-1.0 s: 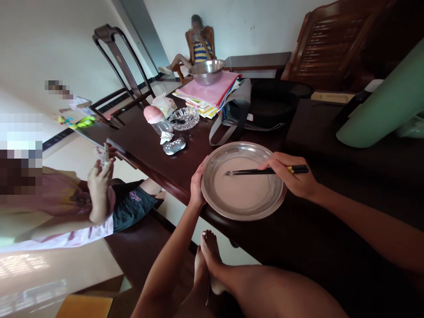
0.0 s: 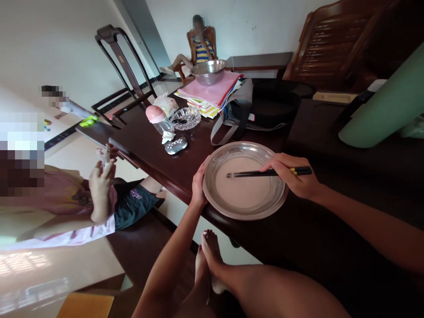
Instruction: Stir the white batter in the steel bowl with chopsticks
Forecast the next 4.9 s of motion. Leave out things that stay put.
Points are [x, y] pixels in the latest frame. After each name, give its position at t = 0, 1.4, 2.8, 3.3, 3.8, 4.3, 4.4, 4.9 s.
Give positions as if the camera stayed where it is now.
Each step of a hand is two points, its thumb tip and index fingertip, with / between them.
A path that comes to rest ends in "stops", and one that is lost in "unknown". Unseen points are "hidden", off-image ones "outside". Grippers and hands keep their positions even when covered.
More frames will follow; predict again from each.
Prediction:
pair of black chopsticks: [269, 173] [280, 168] [276, 168] [276, 177] [272, 169] [277, 174] [267, 177] [278, 169]

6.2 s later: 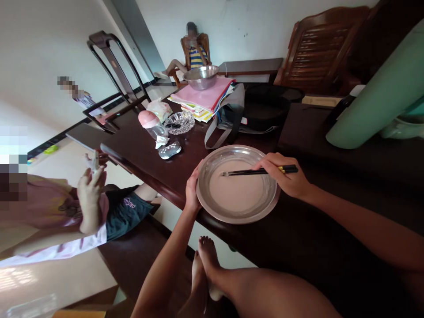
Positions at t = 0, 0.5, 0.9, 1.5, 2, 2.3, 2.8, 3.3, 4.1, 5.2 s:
pair of black chopsticks: [259, 171] [272, 174] [272, 177] [270, 168] [269, 179] [272, 175] [259, 175] [272, 175] [262, 180] [260, 180]
right hand: [264, 162]/[255, 174] [272, 159]/[261, 175] [272, 159]/[263, 178] [271, 153]/[262, 171] [269, 159]/[262, 179] [270, 158]/[262, 176] [265, 164]/[257, 177] [272, 159]/[263, 177] [267, 163]/[258, 178] [264, 167]/[257, 180]

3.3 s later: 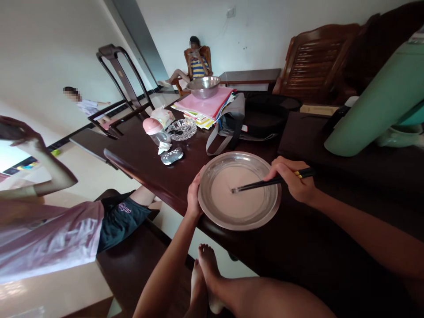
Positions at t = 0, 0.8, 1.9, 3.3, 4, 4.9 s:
pair of black chopsticks: [272, 181] [263, 186] [260, 185] [259, 182] [259, 178] [268, 186]
right hand: [272, 165]/[263, 183] [267, 169]/[259, 184] [264, 173]/[257, 186] [264, 172]/[257, 184] [264, 170]/[257, 182] [268, 169]/[261, 186]

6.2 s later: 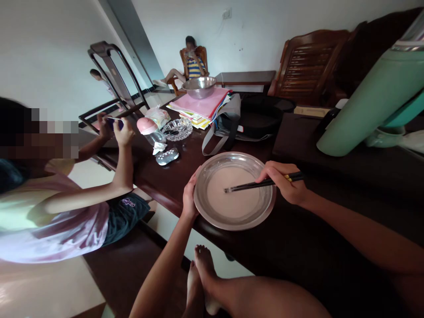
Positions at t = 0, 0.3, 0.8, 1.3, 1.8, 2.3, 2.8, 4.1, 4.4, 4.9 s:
pair of black chopsticks: [264, 184] [264, 182] [253, 188] [267, 181] [253, 188] [264, 185] [255, 188] [260, 188] [265, 187] [257, 179]
right hand: [264, 169]/[256, 184] [263, 169]/[255, 183] [259, 178]/[253, 189] [264, 168]/[257, 183] [259, 177]/[252, 189] [264, 173]/[255, 187] [261, 176]/[253, 188] [262, 174]/[254, 187] [266, 169]/[257, 186] [261, 170]/[254, 183]

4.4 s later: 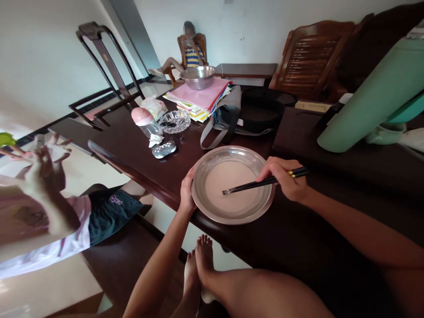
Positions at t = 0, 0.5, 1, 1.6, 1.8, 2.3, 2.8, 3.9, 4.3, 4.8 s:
pair of black chopsticks: [265, 182] [256, 173] [270, 179] [267, 170] [260, 180] [263, 172] [264, 179] [255, 177] [260, 171] [266, 179]
right hand: [266, 164]/[256, 181] [261, 165]/[253, 177] [273, 161]/[260, 179] [270, 156]/[260, 174] [266, 163]/[256, 179] [266, 159]/[257, 174] [268, 160]/[257, 178] [261, 165]/[253, 179] [264, 160]/[256, 174] [268, 160]/[259, 178]

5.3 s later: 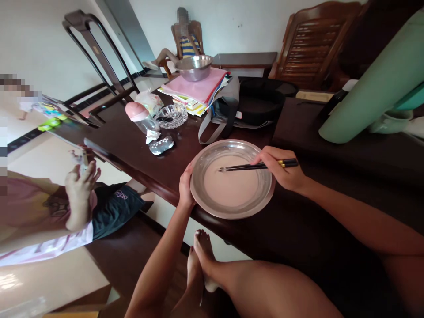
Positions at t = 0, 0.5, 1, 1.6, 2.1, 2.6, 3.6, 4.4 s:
pair of black chopsticks: [258, 166] [271, 172] [255, 169] [269, 173] [255, 168] [271, 166] [260, 166] [271, 166]
right hand: [264, 155]/[257, 170] [271, 153]/[261, 172] [263, 159]/[254, 172] [272, 154]/[260, 172] [262, 156]/[253, 171] [272, 150]/[261, 167] [265, 155]/[256, 170] [272, 151]/[261, 168]

